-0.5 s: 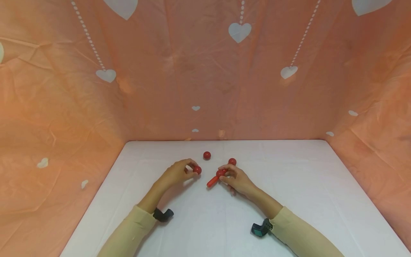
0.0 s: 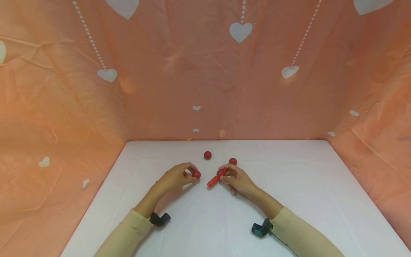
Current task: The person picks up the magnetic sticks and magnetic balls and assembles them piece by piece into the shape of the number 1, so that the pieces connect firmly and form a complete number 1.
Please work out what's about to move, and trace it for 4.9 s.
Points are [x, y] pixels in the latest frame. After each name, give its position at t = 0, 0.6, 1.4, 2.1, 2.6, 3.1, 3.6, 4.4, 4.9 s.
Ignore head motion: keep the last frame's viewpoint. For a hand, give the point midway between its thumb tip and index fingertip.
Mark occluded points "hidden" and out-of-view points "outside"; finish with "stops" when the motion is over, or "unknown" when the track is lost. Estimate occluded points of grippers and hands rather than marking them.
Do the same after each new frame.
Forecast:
red magnetic ball: [197, 175] [195, 180] [200, 188] [204, 188] stops
left hand: [194, 177] [192, 183] [197, 190] [202, 191] [201, 190] [192, 186] [182, 181] [169, 177] [164, 181]

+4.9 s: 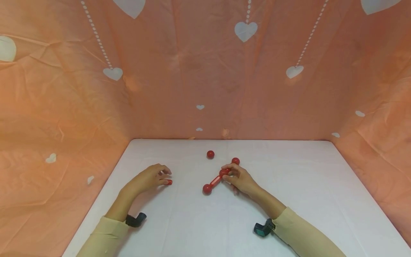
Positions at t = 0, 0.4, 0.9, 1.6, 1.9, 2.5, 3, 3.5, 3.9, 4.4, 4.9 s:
red magnetic stick: [168, 182] [168, 182] [167, 182] [170, 182] [174, 184] [184, 189] [190, 193] [196, 196] [199, 197] stops
left hand: [167, 180] [165, 183] [164, 184] [168, 185] [172, 187] [181, 192] [188, 196] [193, 200] [196, 200] stops

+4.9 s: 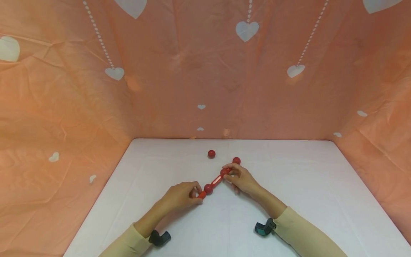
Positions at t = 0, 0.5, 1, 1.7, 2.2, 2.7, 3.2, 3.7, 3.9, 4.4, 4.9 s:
left hand: [199, 199] [199, 190] [201, 175] [205, 162] [206, 158] [207, 156] [208, 154] [211, 155] [210, 155] [208, 156] [205, 160]

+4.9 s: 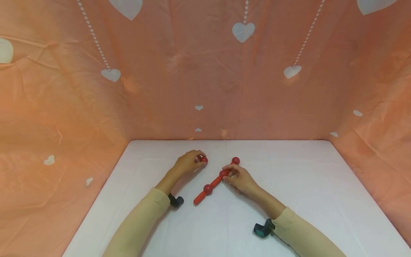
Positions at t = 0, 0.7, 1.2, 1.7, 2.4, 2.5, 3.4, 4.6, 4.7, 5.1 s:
red magnetic ball: [204, 161] [197, 168] [192, 174] [188, 181] [186, 192] [186, 194] [188, 206] [191, 207] stops
left hand: [203, 161] [196, 169] [190, 177] [186, 183] [184, 195] [184, 196] [186, 208] [188, 209] [188, 209] [191, 210]
right hand: [220, 175] [220, 174] [216, 178] [208, 185] [201, 193] [201, 194] [200, 196] [208, 188] [208, 189] [209, 191]

